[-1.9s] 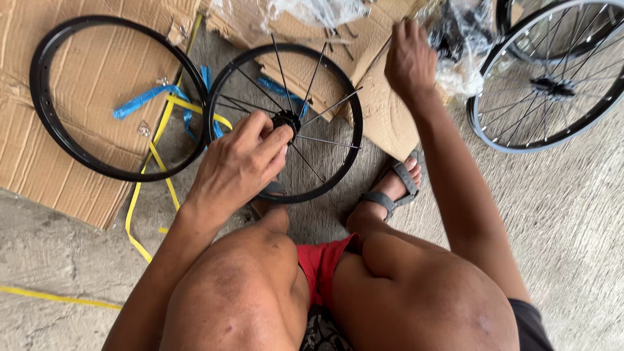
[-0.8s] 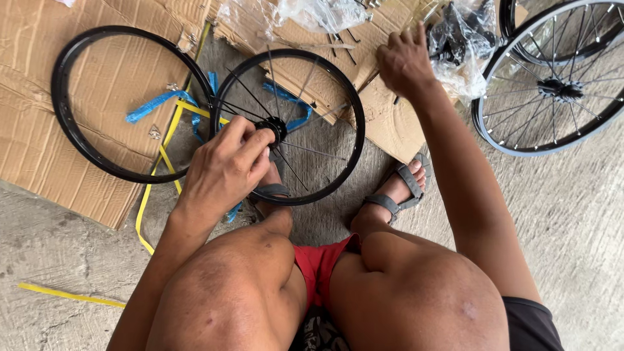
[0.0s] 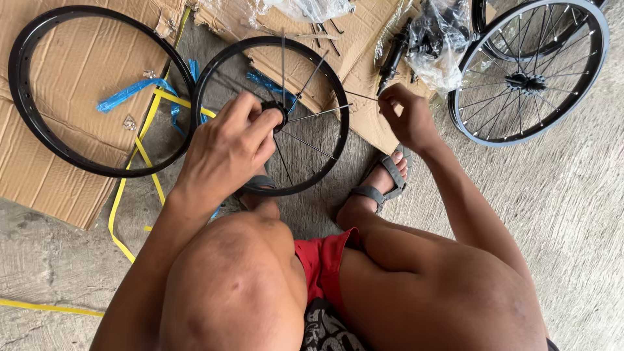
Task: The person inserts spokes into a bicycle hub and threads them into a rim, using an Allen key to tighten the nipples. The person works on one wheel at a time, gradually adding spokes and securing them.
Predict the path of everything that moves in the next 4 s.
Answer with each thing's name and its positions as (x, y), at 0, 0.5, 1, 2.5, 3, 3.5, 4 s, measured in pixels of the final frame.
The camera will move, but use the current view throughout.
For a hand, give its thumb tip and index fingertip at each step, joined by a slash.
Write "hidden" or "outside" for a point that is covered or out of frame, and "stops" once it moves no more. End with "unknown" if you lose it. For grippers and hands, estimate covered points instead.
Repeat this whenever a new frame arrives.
black bicycle hub with spokes: (273, 114) (309, 102) (418, 120) (423, 151) (428, 161) (421, 152) (409, 145)
black spoke: (365, 98) (456, 82) outside outside (571, 235) (473, 194) hidden
left hand: (267, 132)/(273, 118) (302, 107)/(303, 81) (384, 121)/(369, 99) (403, 154)/(412, 134) (406, 161)/(404, 153) (397, 147)/(397, 137) (386, 148)/(391, 128)
right hand: (382, 105)/(382, 100) (506, 76)/(494, 79) unknown

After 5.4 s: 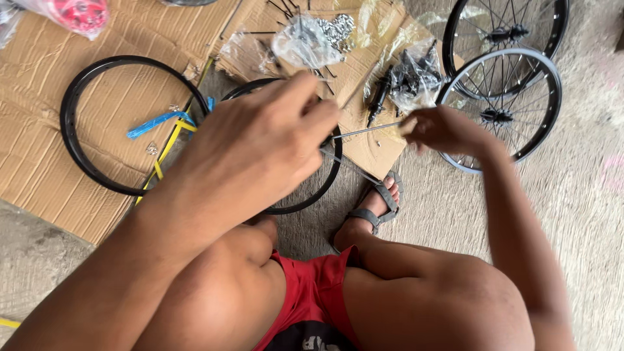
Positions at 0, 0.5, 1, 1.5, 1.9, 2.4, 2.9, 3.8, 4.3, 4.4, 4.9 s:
black bicycle hub with spokes: hidden (295, 133) (291, 126) (327, 131) (355, 144) (369, 139) (362, 130) (352, 114) (333, 114) (330, 114) (313, 114)
black spoke: hidden hidden hidden (406, 148) (575, 79) (479, 161) (503, 184) (372, 149) (367, 131) hidden hidden
left hand: (310, 136)/(320, 115) (278, 151)/(288, 125) (274, 150)/(296, 122) (318, 147)/(322, 129) (324, 134)/(340, 124) (338, 132)/(353, 120) (343, 128)/(350, 120) (333, 138)/(342, 122) (331, 137)/(331, 125) (328, 137)/(330, 124) (302, 139)/(309, 123)
right hand: (405, 136)/(400, 129) (332, 99)/(333, 88) (336, 103)/(339, 101) (397, 151)/(401, 153) (565, 81)/(562, 64) (426, 166)/(430, 157) (415, 179)/(407, 167) (387, 155)/(393, 134) (363, 148)/(377, 138) (356, 154)/(379, 148) (385, 88)/(387, 92)

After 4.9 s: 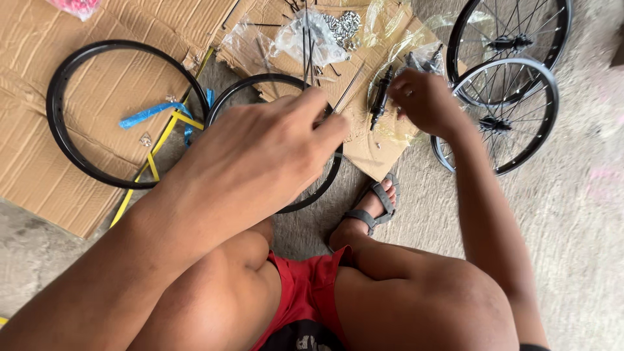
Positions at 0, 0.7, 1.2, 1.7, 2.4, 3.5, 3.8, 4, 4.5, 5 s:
black bicycle hub with spokes: (324, 117) (283, 116) (294, 114) hidden hidden hidden (349, 122) (329, 132) (271, 129) (261, 126)
black spoke: hidden hidden (383, 95) (514, 145) (400, 200) hidden hidden hidden hidden hidden
left hand: (311, 141)/(320, 126) (273, 150)/(282, 128) (272, 135)/(292, 116) (308, 128)/(324, 110) (332, 144)/(334, 129) (347, 139)/(345, 121) (336, 136)/(341, 123) (325, 146)/(332, 134) (260, 176)/(268, 144) (248, 157)/(253, 140)
right hand: (389, 89)/(389, 93) (335, 82)/(339, 79) (387, 93)/(383, 92) (544, 167)/(533, 161) (414, 192)/(431, 188) (386, 165)/(408, 145) (477, 100)/(492, 90) (461, 31)/(449, 36) (326, 84)/(331, 82) (338, 90)/(337, 97)

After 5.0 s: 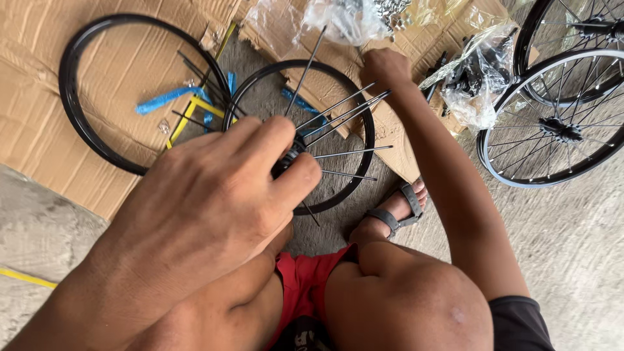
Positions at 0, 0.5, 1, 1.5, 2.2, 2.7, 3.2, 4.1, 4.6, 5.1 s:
black bicycle hub with spokes: (290, 154) (331, 163) (382, 227) (388, 233) (388, 237) (387, 239) (397, 230) (395, 220) stops
black spoke: hidden (449, 91) outside (489, 293) (434, 281) hidden hidden hidden hidden hidden
left hand: (273, 188)/(280, 174) (318, 180)/(327, 164) (370, 231)/(385, 213) (377, 237)/(388, 218) (382, 242)/(388, 221) (388, 244)/(388, 215) (382, 221)/(374, 212) (390, 230)/(384, 195) (385, 222)/(386, 192) (379, 227)/(381, 200)
right hand: (373, 66)/(371, 75) (432, 99)/(421, 86) (622, 342)/(594, 265) (434, 280)/(454, 282) (401, 273)/(421, 282) (397, 273)/(417, 271) (401, 219)/(425, 213) (413, 222)/(408, 211) (408, 207)/(411, 194) (433, 179)/(431, 169)

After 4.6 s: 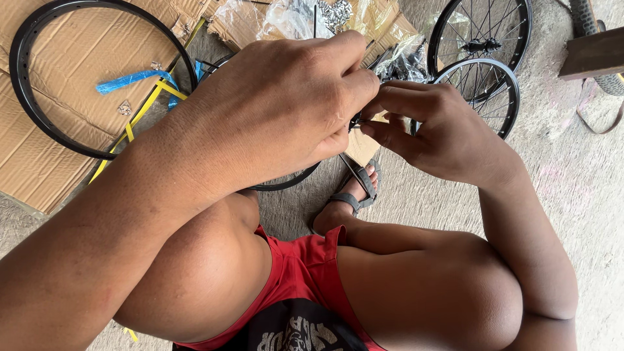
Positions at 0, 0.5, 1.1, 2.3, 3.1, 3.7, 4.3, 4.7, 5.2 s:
black bicycle hub with spokes: (355, 120) (353, 117) (343, 115) (273, 68) (322, 90) (353, 129) (354, 126) (351, 120) (350, 116)
black spoke: hidden hidden hidden hidden (470, 92) (441, 106) (428, 113) (374, 110) hidden
left hand: (348, 127)/(348, 92) (344, 131)/(345, 94) (331, 118)/(333, 91) (257, 109)/(265, 70) (313, 107)/(322, 95) (344, 136)/(350, 113) (339, 141)/(343, 105) (334, 125)/(336, 99) (330, 111)/(340, 93)
right hand: (365, 132)/(366, 121) (381, 108)/(379, 99) (354, 152)/(340, 151) (301, 58)/(310, 55) (452, 114)/(440, 113) (387, 126)/(397, 123) (377, 125)/(386, 122) (364, 124)/(382, 109) (374, 110)/(389, 97)

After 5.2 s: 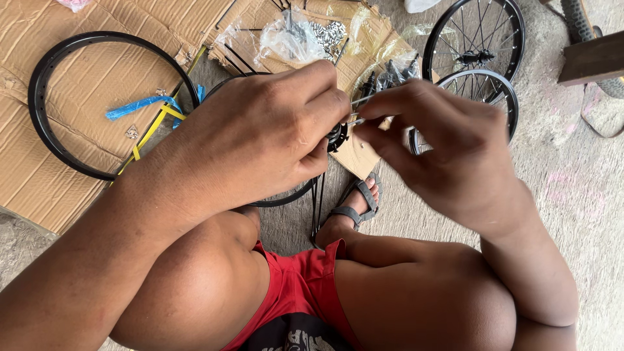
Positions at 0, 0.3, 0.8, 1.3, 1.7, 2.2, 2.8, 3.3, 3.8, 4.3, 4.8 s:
black bicycle hub with spokes: (336, 136) (319, 139) (275, 110) (241, 101) (227, 102) (221, 101) (223, 93) (250, 92) (320, 128) (323, 142) (322, 135)
black spoke: hidden hidden hidden hidden hidden hidden hidden (332, 29) (497, 82) (464, 167) (412, 134)
small crumpled clear plastic bag: (292, 39) (292, 39) (292, 39) (292, 39) (299, 30) (316, 29) (323, 37) stops
left hand: (318, 132)/(326, 115) (301, 132)/(320, 118) (264, 129)/(286, 117) (233, 138)/(237, 117) (221, 145)/(224, 124) (232, 144)/(222, 128) (218, 140)/(223, 117) (236, 127)/(245, 114) (306, 142)/(323, 127) (312, 143)/(330, 130) (311, 137)/(323, 125)
right hand: (358, 130)/(371, 118) (360, 118)/(358, 90) (367, 58)/(364, 42) (326, 78)/(324, 76) (279, 80)/(276, 58) (308, 74)/(313, 68) (294, 45)/(296, 51) (333, 28)/(335, 31) (516, 62)/(527, 20) (467, 154)/(441, 134) (413, 136)/(407, 125)

